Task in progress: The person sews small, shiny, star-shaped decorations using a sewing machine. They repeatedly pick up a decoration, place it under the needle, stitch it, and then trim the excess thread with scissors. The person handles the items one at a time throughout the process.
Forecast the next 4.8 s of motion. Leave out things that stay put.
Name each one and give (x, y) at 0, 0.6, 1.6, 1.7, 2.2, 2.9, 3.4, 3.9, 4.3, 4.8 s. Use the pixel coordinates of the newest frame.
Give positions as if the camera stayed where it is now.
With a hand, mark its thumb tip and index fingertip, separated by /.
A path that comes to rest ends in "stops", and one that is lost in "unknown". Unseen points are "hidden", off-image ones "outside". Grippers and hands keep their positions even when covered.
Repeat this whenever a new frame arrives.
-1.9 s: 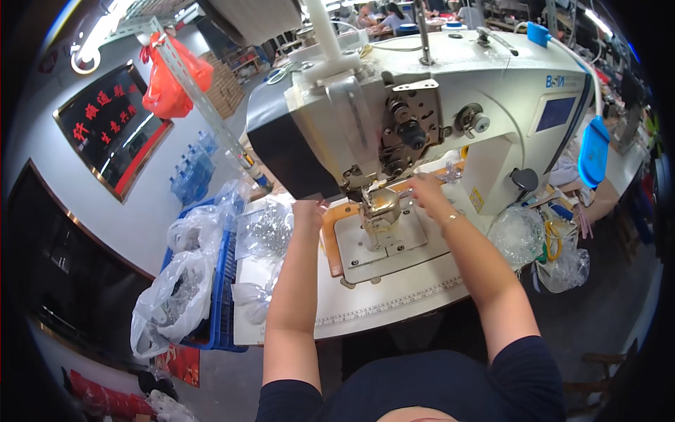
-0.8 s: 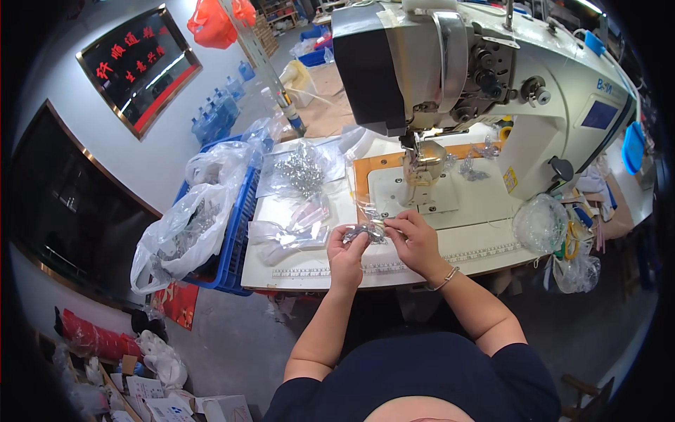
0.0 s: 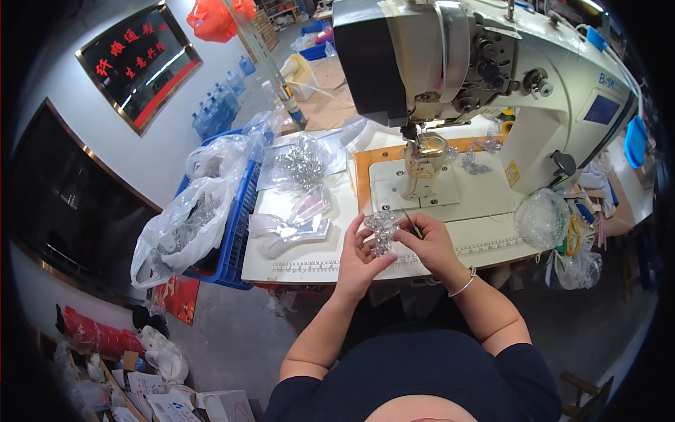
silver rhinestone decoration on clear plastic strap: (382, 229) (390, 232) (398, 242) (398, 242) (400, 244) (398, 244) (403, 251) (403, 257) stops
small thread snips: (415, 227) (421, 232) hidden hidden hidden (443, 235) (430, 254) stops
left hand: (387, 252)/(372, 218) (386, 247)/(375, 220) (392, 246)/(389, 229) (392, 246)/(389, 229) (393, 248)/(392, 231) (385, 245)/(387, 230) (391, 263)/(387, 239) (392, 269)/(388, 243) (395, 277)/(388, 248) (391, 271)/(387, 245)
right hand: (396, 234)/(397, 229) (403, 240)/(404, 236) (418, 254)/(414, 247) (418, 255)/(414, 247) (419, 256)/(417, 248) (427, 245)/(431, 228) (416, 266)/(414, 261) (415, 269)/(411, 262) stops

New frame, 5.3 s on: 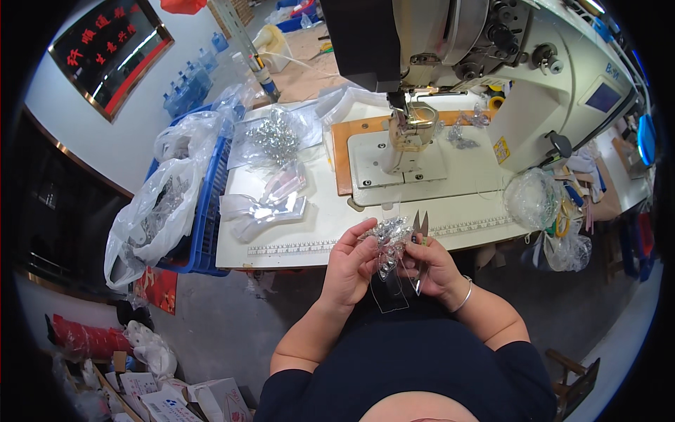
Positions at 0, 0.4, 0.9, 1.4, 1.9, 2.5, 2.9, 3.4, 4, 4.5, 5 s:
silver rhinestone decoration on clear plastic strap: (391, 238) (394, 239) (394, 240) (389, 239) (390, 237) (378, 242) (379, 240) (376, 238) (370, 251) stops
small thread snips: (420, 235) (416, 236) (415, 236) (419, 238) (434, 238) (409, 257) (408, 252) (407, 249) (408, 227) stops
left hand: (370, 239)/(375, 221) (370, 239)/(376, 223) (371, 239)/(376, 223) (370, 234)/(389, 224) (362, 237)/(349, 214) (367, 251)/(369, 244) (368, 251)/(370, 246) (364, 252)/(364, 244) (348, 242)/(357, 247) stops
right hand: (409, 241)/(408, 246) (411, 239)/(405, 242) (410, 239)/(403, 241) (413, 238)/(405, 243) (407, 245)/(409, 244) (386, 260)/(390, 255) (387, 258)/(389, 253) (387, 255)/(381, 251) (390, 240)/(381, 243) stops

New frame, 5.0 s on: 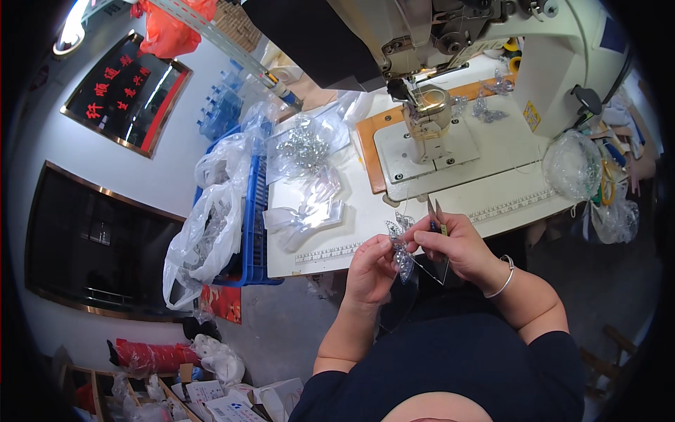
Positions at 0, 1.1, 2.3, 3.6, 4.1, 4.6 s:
silver rhinestone decoration on clear plastic strap: (401, 247) (403, 247) (405, 248) (413, 227) (407, 238) (413, 234)
small thread snips: (437, 219) (439, 221) (441, 228) (459, 211) (476, 195) hidden
left hand: (383, 239)/(390, 247) (386, 241)/(392, 246) (388, 243)/(396, 243) (408, 236)/(405, 217) (401, 248)/(404, 241) (400, 247)/(407, 250)
right hand: (418, 234)/(409, 237) (419, 235)/(413, 239) (420, 243)/(415, 243) (438, 224)/(438, 221) (463, 193)/(452, 192) (443, 243)/(439, 221)

